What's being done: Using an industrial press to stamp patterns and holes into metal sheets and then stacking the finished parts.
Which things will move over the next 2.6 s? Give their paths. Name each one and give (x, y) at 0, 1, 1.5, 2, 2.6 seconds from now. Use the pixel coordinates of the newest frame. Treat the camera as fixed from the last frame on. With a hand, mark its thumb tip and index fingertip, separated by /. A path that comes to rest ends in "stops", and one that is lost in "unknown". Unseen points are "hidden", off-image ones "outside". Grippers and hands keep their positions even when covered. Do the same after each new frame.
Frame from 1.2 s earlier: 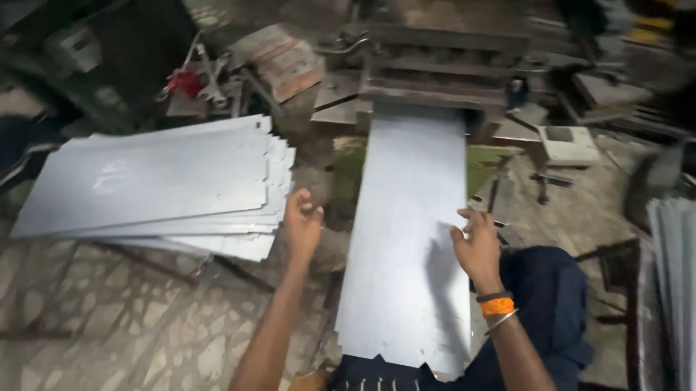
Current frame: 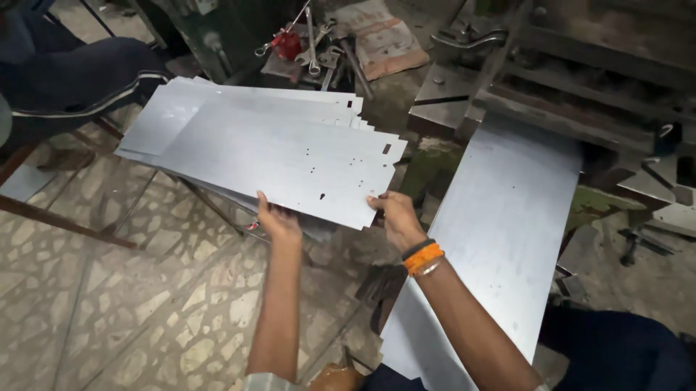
silver metal sheet with punched holes: (281, 152) (469, 291) (585, 303) (577, 267) (569, 167)
left hand: (253, 187)/(266, 188) (393, 273)/(382, 257) (502, 286)/(490, 270) (496, 267)/(495, 251) (512, 156)/(508, 139)
right hand: (370, 197)/(373, 196) (499, 261)/(497, 238) (600, 285)/(598, 271) (610, 308)/(604, 287) (612, 182)/(618, 174)

